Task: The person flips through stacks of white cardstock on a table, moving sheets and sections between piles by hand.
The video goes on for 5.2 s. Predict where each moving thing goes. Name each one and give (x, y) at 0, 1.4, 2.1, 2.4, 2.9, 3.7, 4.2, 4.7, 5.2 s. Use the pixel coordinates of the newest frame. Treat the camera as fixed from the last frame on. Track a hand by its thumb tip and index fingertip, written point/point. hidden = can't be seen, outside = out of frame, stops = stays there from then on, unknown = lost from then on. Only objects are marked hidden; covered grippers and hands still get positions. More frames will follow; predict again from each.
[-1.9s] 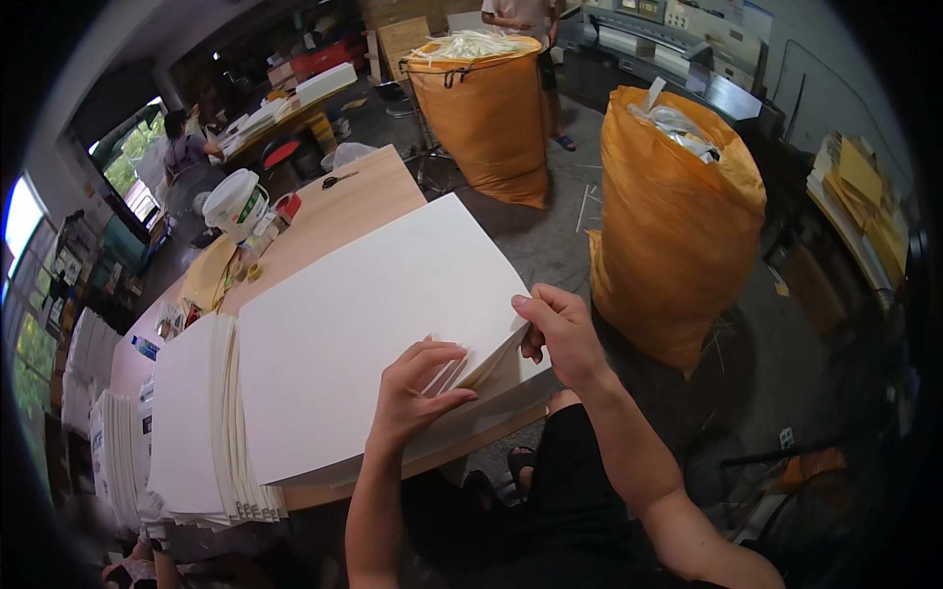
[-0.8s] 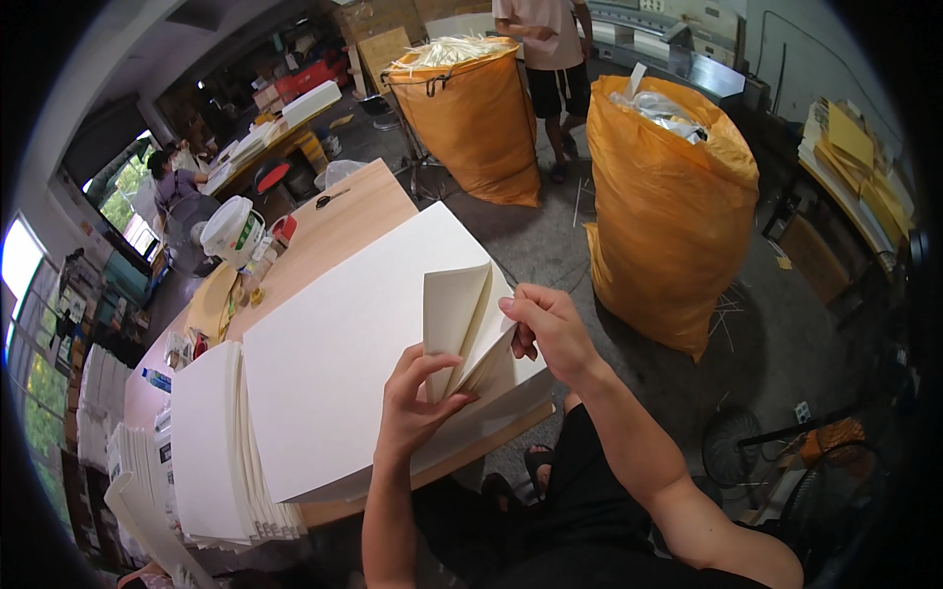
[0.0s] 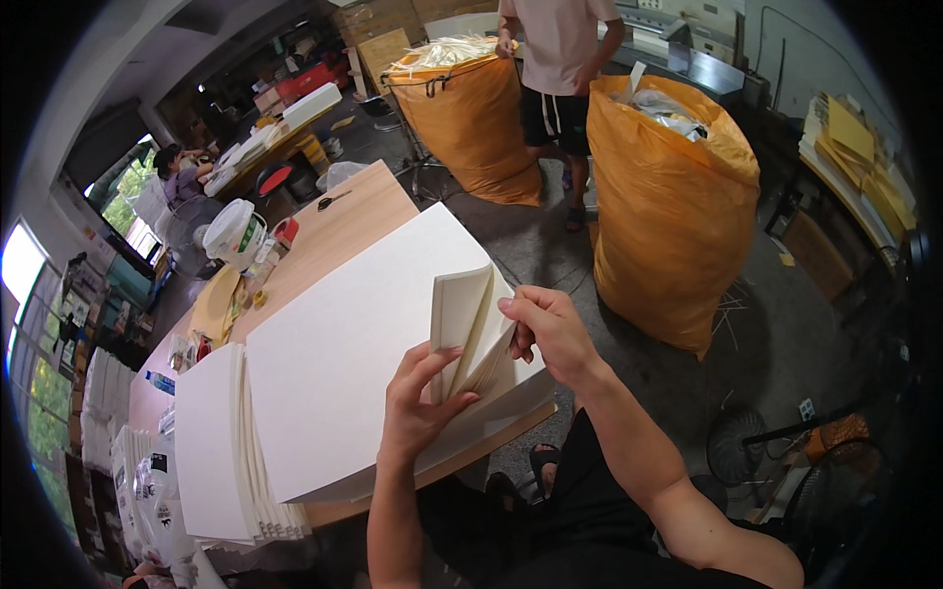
bundle of white cardstock sheets: (368, 339) (393, 331) (390, 334) (386, 335) (386, 335) (374, 332) stops
left hand: (476, 399)/(459, 348) (474, 388)/(468, 335) (469, 387)/(464, 349) (463, 380)/(454, 334) (466, 381)/(466, 333) (477, 387)/(470, 353) (478, 398)/(475, 353) (470, 389)/(479, 356) (473, 389)/(477, 345)
right hand: (503, 301)/(518, 327) (500, 403)/(491, 376) (542, 339)/(563, 350) (519, 321)/(541, 344) (524, 324)/(535, 345) (511, 302)/(526, 334) (517, 307)/(528, 339) stops

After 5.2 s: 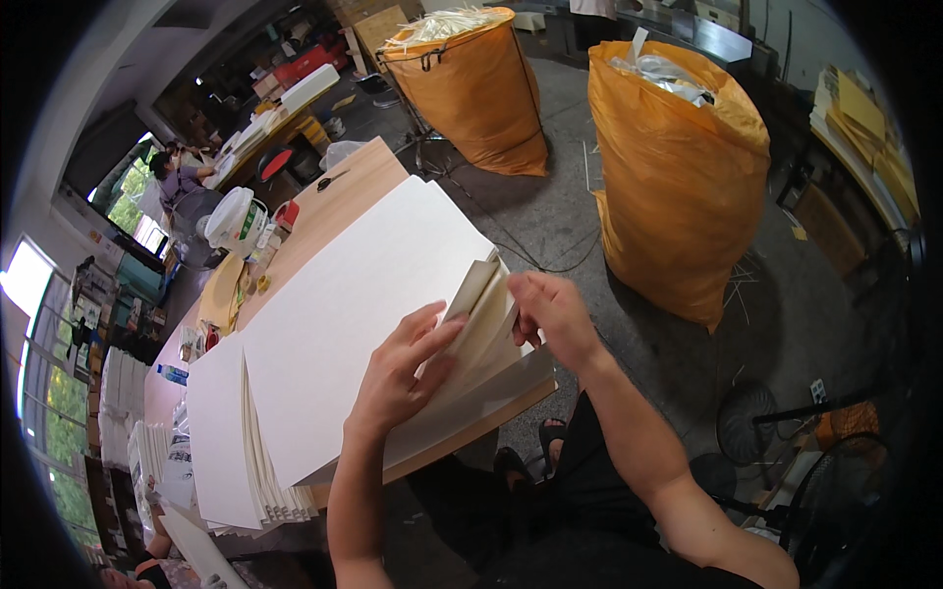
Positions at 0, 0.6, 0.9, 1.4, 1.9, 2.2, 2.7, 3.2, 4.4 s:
left hand: (463, 369)/(463, 323) (459, 369)/(465, 329) (460, 364)/(473, 328) (474, 378)/(481, 330) (481, 362)/(459, 303) (472, 353)/(460, 300) (457, 342)/(481, 323) (479, 380)/(486, 326) (465, 353)/(481, 321)
right hand: (509, 282)/(521, 316) (507, 286)/(524, 316) (507, 281)/(521, 310) (498, 381)/(487, 347) (521, 359)/(521, 343) (540, 319)/(563, 328) (516, 293)/(536, 317) stops

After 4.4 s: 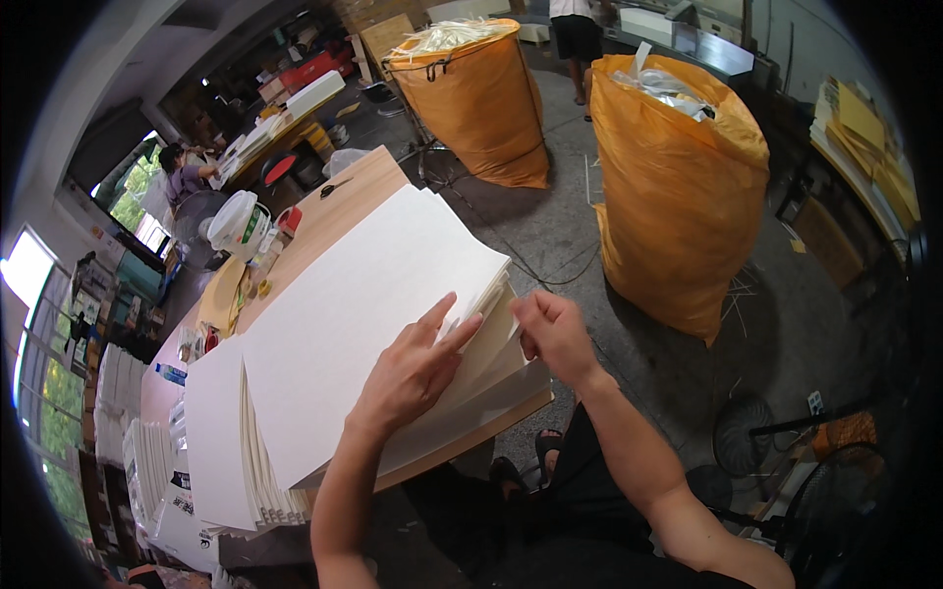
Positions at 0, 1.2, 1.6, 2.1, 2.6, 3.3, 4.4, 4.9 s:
left hand: (463, 362)/(479, 331) (475, 382)/(483, 339) (475, 380)/(484, 339) (478, 368)/(471, 304) (467, 353)/(469, 299) (485, 386)/(489, 335) (473, 370)/(481, 346) (474, 386)/(483, 341)
right hand: (517, 300)/(530, 330) (527, 298)/(535, 329) (512, 369)/(521, 348) (505, 386)/(496, 361) (523, 330)/(546, 335) (514, 307)/(522, 332) stops

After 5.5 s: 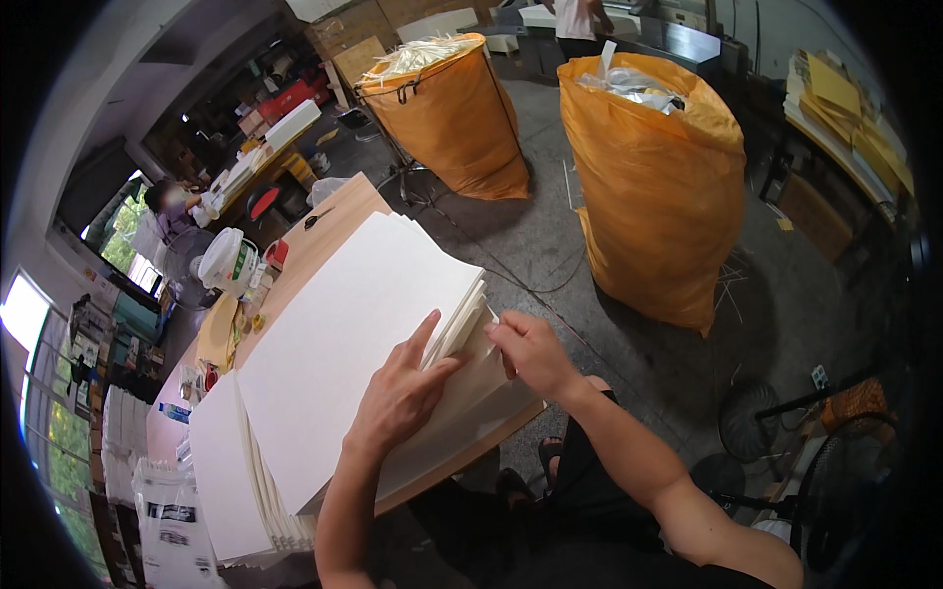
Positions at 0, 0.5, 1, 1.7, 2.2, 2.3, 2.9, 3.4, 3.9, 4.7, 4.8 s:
bundle of white cardstock sheets: (348, 339) (349, 342) (347, 340) (353, 340) (425, 262) (423, 255) (365, 363) (375, 387) (332, 388) (223, 470) (233, 483)
left hand: (448, 377)/(466, 356) (455, 397)/(466, 358) (459, 400)/(469, 357) (466, 395)/(456, 335) (436, 376)/(412, 338) unknown
right hand: (489, 323)/(500, 349) (491, 325)/(501, 352) (491, 322)/(503, 347) (486, 408)/(475, 384) (449, 387)/(448, 360) (438, 389)/(449, 361) (474, 434)/(471, 381) (502, 406)/(510, 349) (473, 377)/(464, 335) (237, 434)/(237, 431) (244, 454)/(252, 451)

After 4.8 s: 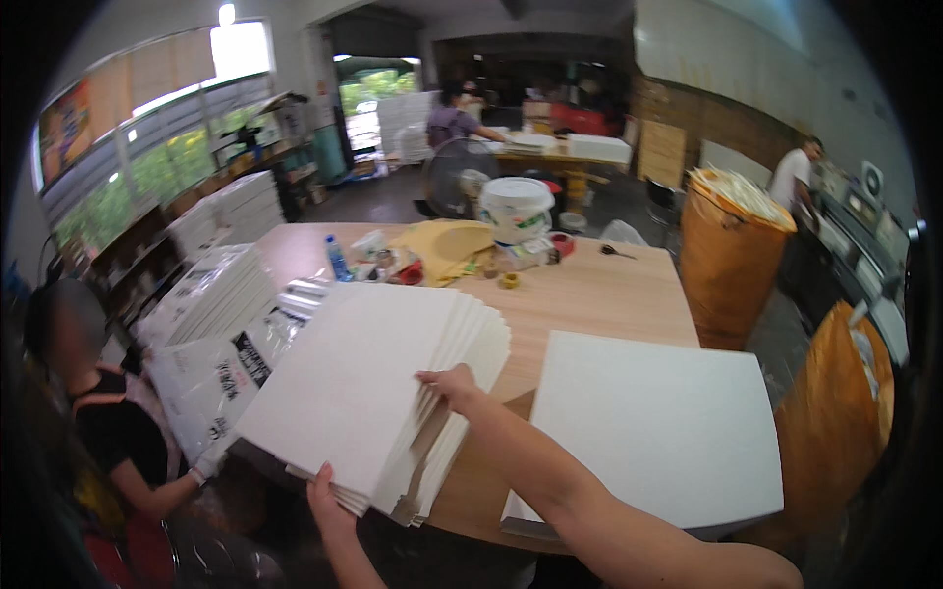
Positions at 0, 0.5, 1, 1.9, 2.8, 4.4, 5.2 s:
bundle of white cardstock sheets: (361, 380) (358, 372) (378, 370) stops
left hand: (327, 466)/(325, 450) (295, 457)/(315, 453) (450, 485)/(453, 466) (493, 484)/(496, 459) outside/(514, 586) (462, 483)/(476, 462) (472, 479)/(472, 459)
right hand: (417, 374)/(426, 380) (508, 369)/(520, 348) (771, 487)/(768, 472) (780, 492)/(770, 473) (737, 493)/(731, 479) (780, 483)/(766, 470) (770, 484)/(759, 471)

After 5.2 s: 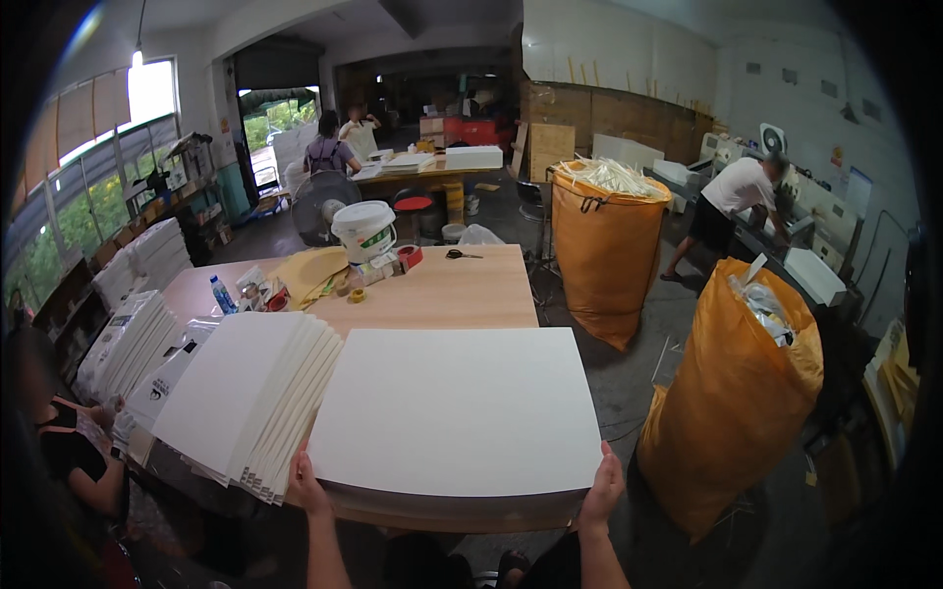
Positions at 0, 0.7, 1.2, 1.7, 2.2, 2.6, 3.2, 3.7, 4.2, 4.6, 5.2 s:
left hand: (298, 456)/(301, 441) (515, 467)/(515, 463) (515, 463)/(521, 458) (527, 482)/(528, 455) (525, 490)/(529, 455) (523, 480)/(527, 442) (526, 496)/(526, 461) (527, 480)/(538, 445) (520, 463)/(535, 439) (519, 488)/(537, 449) (527, 479)/(542, 444)
right hand: (612, 457)/(602, 444) (596, 470)/(601, 476) (589, 438)/(594, 459) (598, 427)/(597, 449) (599, 422)/(599, 449) (608, 423)/(599, 453) (598, 424)/(594, 449) (596, 423)/(593, 449) (587, 429)/(589, 454) (612, 439)/(612, 462) (550, 497)/(556, 479)

